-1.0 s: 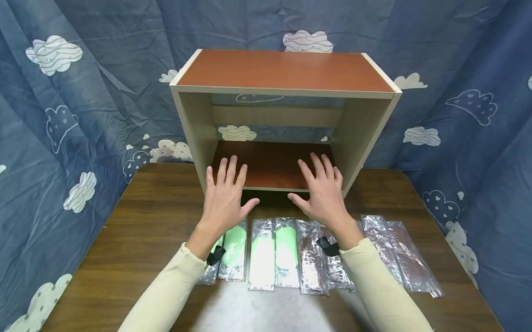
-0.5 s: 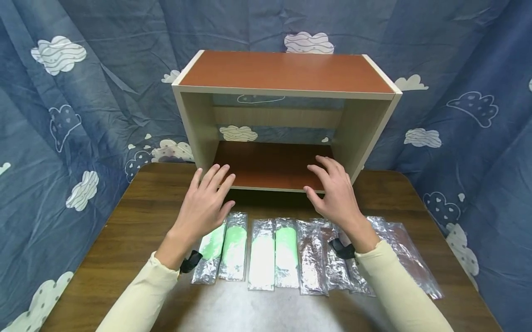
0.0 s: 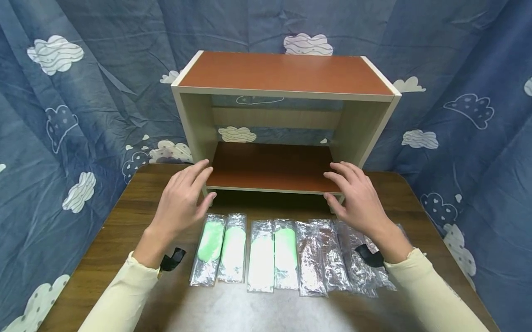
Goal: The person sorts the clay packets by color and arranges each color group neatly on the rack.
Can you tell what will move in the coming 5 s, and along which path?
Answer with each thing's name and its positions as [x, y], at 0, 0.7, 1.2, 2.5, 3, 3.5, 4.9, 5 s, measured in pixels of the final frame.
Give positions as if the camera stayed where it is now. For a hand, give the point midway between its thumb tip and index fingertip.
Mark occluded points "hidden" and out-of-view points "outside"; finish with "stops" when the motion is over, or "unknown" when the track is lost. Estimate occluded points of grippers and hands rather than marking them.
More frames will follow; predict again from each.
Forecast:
brown clay packet in clear plastic: [411, 260] [411, 260] [411, 260] [406, 255] [406, 254] [422, 246] [403, 185] [397, 180]
left hand: [222, 180] [199, 141] stops
right hand: [332, 185] [375, 192] [402, 199] [412, 255] [410, 253] [430, 243] [420, 183] [412, 180]

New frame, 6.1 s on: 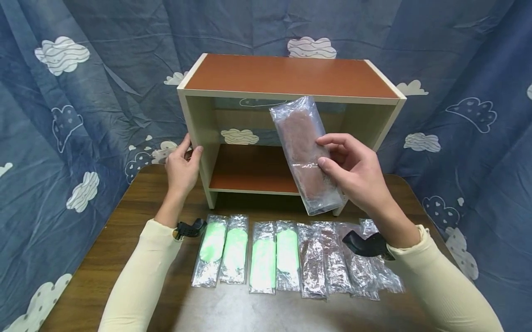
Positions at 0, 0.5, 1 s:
brown clay packet in clear plastic: [306, 156] [275, 123] [246, 69]
right hand: [326, 153] [299, 122] [267, 70]

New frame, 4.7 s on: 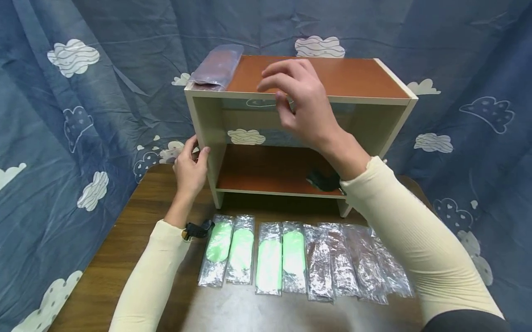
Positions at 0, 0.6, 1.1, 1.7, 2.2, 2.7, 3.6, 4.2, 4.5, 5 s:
brown clay packet in clear plastic: [391, 267] [391, 267] [391, 267] [392, 258] [391, 258] [389, 256] [408, 242] [381, 228] [360, 222] [334, 206]
right hand: [279, 92] [350, 176] [402, 213] [407, 246] [401, 251] [396, 249] [414, 234] [390, 219] [371, 210] [345, 202]

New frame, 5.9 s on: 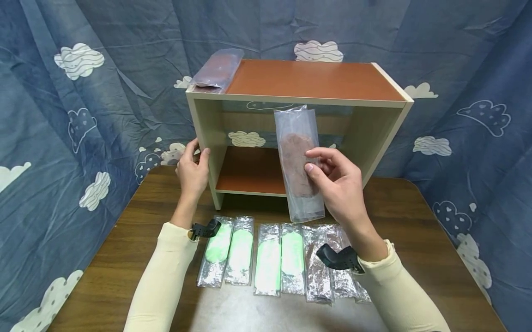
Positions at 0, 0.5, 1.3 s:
brown clay packet in clear plastic: [299, 164] [288, 113] [268, 74]
right hand: [314, 161] [302, 107] [280, 68]

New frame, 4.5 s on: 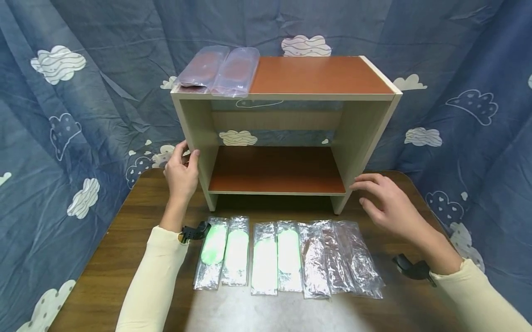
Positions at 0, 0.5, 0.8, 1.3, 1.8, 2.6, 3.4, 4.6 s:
brown clay packet in clear plastic: [360, 258] [360, 258] [358, 259] [358, 259] [365, 250] [358, 221] [337, 200] [315, 136]
right hand: [362, 194] [369, 228] [369, 238] [366, 245] [371, 236] [368, 211] [350, 194] [330, 132]

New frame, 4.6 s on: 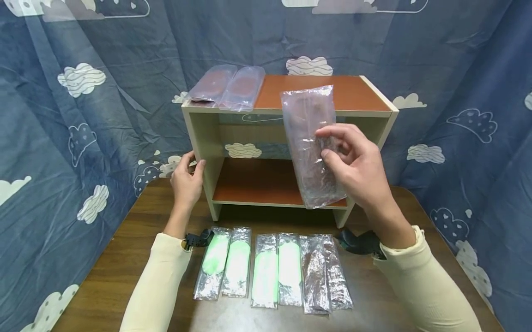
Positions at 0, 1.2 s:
brown clay packet in clear plastic: [313, 147] [297, 87]
right hand: [329, 144] [302, 73]

